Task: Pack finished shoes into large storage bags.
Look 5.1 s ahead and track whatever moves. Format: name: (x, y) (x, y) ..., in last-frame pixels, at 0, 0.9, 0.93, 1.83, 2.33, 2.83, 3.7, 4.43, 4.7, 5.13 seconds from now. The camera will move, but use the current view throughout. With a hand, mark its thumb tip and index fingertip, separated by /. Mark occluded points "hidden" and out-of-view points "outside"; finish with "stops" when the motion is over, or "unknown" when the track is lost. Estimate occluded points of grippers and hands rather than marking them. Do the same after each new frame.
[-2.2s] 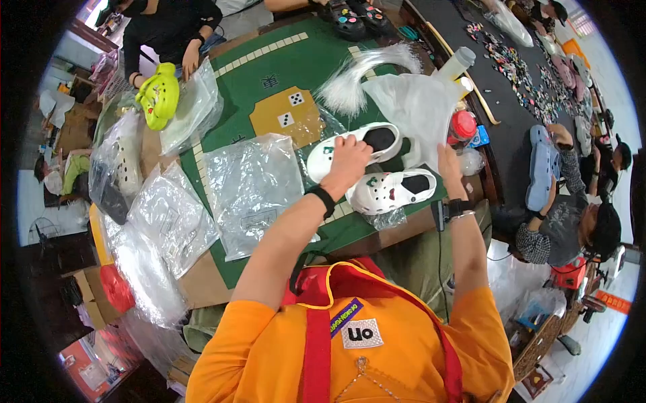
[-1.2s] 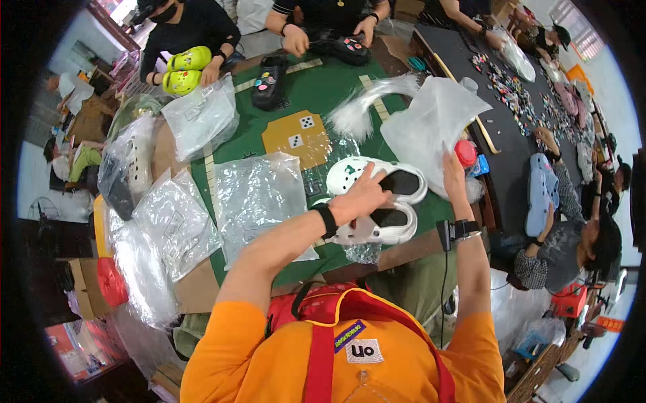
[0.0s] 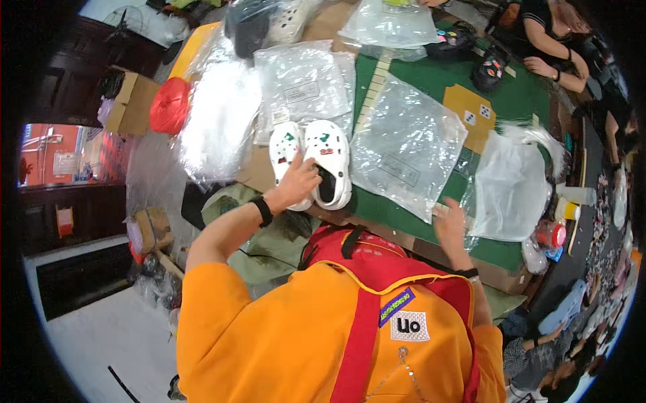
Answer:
white clog with charms: (328, 163) (326, 163) (325, 164) (339, 222) (361, 208) (374, 191) (397, 195) (408, 189) (429, 177) (419, 186)
white clog with charms: (288, 161) (286, 157) (285, 157) (348, 169) (355, 163) (345, 160) (366, 172) (365, 170) (381, 163) (370, 174)
clear plastic shoe bag: (407, 146) (406, 137) (407, 138) (413, 137) (410, 133) (409, 135) (412, 136) (403, 150) (400, 164) (397, 170)
left hand: (308, 185)/(314, 179) (305, 167)/(300, 167) (302, 167)/(298, 168) (323, 195)/(338, 186) (344, 186)/(342, 183) (350, 179)/(347, 174) (352, 165)/(354, 152) (342, 149)/(339, 152) (346, 154)/(342, 160) (343, 157)/(342, 160)
right hand: (444, 218)/(444, 210) (420, 198)/(417, 193) (422, 197)/(419, 192) (416, 193)/(416, 169) (415, 195)/(408, 176) (399, 208)/(386, 194) (413, 211)/(419, 203) (434, 202)/(432, 202) (447, 198)/(444, 199) (452, 198)/(449, 198)

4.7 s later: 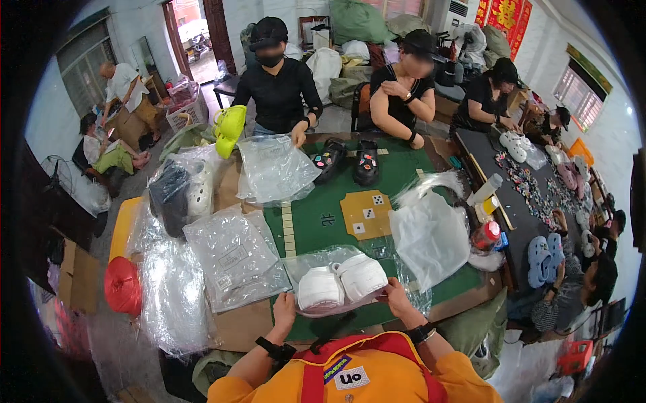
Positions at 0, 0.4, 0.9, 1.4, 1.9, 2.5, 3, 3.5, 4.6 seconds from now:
white clog with charms: (360, 277) (356, 288) (353, 250) (344, 259) (345, 261) (344, 264) (345, 260) (343, 261) (354, 277)
white clog with charms: (320, 288) (317, 300) (312, 254) (310, 257) (309, 261) (308, 263) (310, 261) (310, 260) (317, 277)
clear plastic shoe bag: (335, 280) (336, 286) (332, 254) (324, 265) (324, 273) (319, 271) (327, 266) (323, 266) (330, 285)
left hand: (290, 295)/(290, 300) (289, 298)/(290, 300) (257, 230)/(261, 235) (269, 294)/(274, 295) (301, 311)/(302, 316) (361, 322)/(364, 316) (299, 305)/(295, 303) (299, 299)/(298, 306) (322, 302)/(332, 300)
right hand: (382, 282)/(381, 284) (385, 280)/(383, 281) (403, 224)/(403, 226) (367, 303)/(369, 295) (367, 314)/(366, 314) (368, 318)/(364, 310) (370, 306)/(367, 299) (372, 306)/(368, 303) (381, 262)/(363, 267)

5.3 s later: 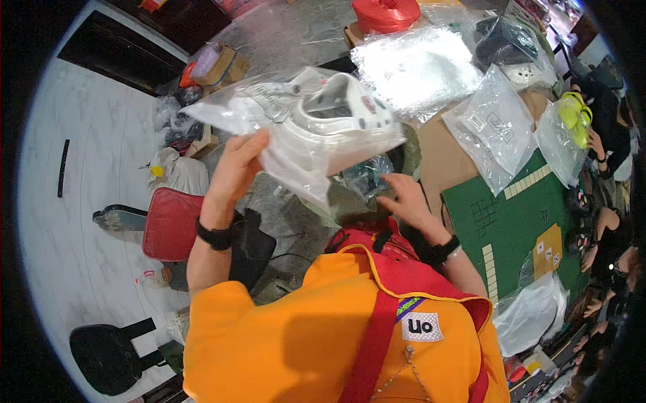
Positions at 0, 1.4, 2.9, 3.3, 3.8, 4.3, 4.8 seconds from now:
white clog with charms: (338, 119) (349, 160) (364, 173) (360, 181) (360, 181) (354, 184) (331, 163)
white clog with charms: (288, 101) hidden (334, 186) (324, 191) (324, 191) (318, 196) (297, 183)
clear plastic shoe bag: (303, 126) (348, 159) (349, 173) (342, 180) (342, 180) (337, 186) (315, 168)
green woven sack: (368, 181) (373, 170) (345, 152) (340, 158) (344, 165) (335, 162) (313, 147)
left hand: (265, 134)/(282, 139) (349, 193)/(345, 196) (338, 175)/(338, 170) (297, 170)/(288, 155) (285, 171)/(284, 172) (262, 158)/(264, 167) (229, 137)/(237, 139)
right hand: (386, 200)/(388, 176) (348, 224)/(352, 224) (369, 218)/(367, 217) (372, 216)/(373, 213) (410, 162)/(416, 156) (410, 142)/(404, 137) (412, 104)/(399, 102)

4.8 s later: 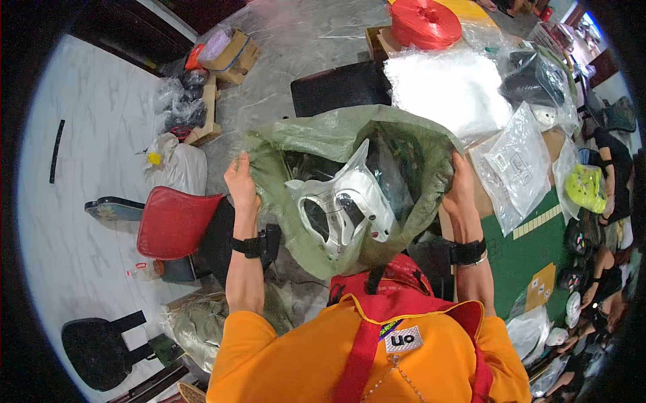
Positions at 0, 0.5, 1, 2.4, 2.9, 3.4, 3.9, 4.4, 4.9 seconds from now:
white clog with charms: (321, 217) (334, 212) (346, 217) hidden hidden hidden hidden hidden hidden
clear plastic shoe bag: (343, 205) (353, 204) (358, 207) hidden hidden hidden hidden hidden hidden
green woven sack: (348, 186) (361, 181) (363, 182) (254, 288) (254, 288) (254, 288) hidden hidden hidden
green woven sack with pink shoes: (207, 324) (207, 324) (207, 324) (207, 324) (207, 324) (207, 324) (232, 380) (228, 398) (220, 391)
left hand: (244, 152)/(252, 154) (276, 164)/(277, 171) (294, 201)/(276, 194) (296, 358)/(297, 355) (304, 358)/(307, 355) (305, 360)/(308, 356) (329, 380)/(331, 377) (303, 391)/(311, 394) (253, 386)/(249, 385)
right hand: (455, 149)/(441, 141) (452, 154)/(440, 154) (456, 162)/(469, 148) (214, 292)/(210, 287) (202, 330)/(202, 330) (223, 359)/(226, 359) (228, 358)/(235, 350) (244, 380)/(244, 380) (235, 378)/(232, 377)

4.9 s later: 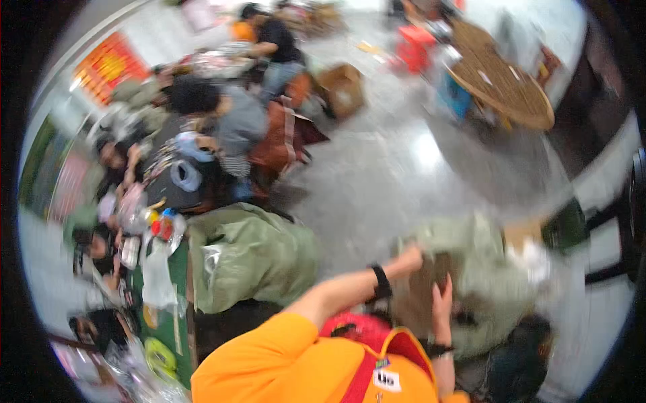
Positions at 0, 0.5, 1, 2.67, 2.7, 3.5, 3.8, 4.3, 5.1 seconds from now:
green woven sack with pink shoes: (459, 282) (454, 290) (454, 294) (439, 169) (437, 168) (432, 92) (426, 75) (430, 75) (405, 41)
left hand: (420, 259)/(429, 254) (427, 217)/(431, 212) (398, 275)/(400, 278) (404, 106)/(407, 112) (403, 106)/(406, 112) (405, 39)/(409, 41) (397, 30)/(400, 32) (406, 49)/(406, 54) (374, 19)/(375, 22)
right hand: (435, 291)/(448, 279) (423, 355)/(419, 353) (455, 333)/(449, 334) (453, 180)/(448, 187) (456, 187)/(451, 195) (468, 86)/(468, 98) (463, 79)/(460, 85) (458, 72)/(456, 79) (413, 18)/(417, 23)

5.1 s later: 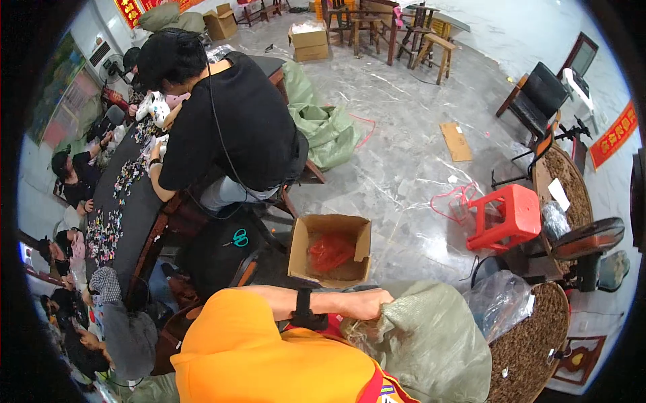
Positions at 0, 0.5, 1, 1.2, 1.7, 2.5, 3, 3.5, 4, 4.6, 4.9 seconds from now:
green woven sack with pink shoes: (429, 343) (490, 288) (468, 204) (475, 193) (472, 167) (417, 88) (387, 28) (362, 46) (356, 56) (355, 49) (358, 67)
left hand: (393, 318)/(391, 321) (458, 241)/(460, 241) (427, 221)/(429, 223) (442, 212)/(446, 212) (448, 173)/(452, 172) (389, 75)/(394, 73) (381, 53)/(384, 54) (357, 58)/(356, 67) (346, 75)/(345, 78) (381, 64)/(381, 66) (329, 98)/(331, 99)

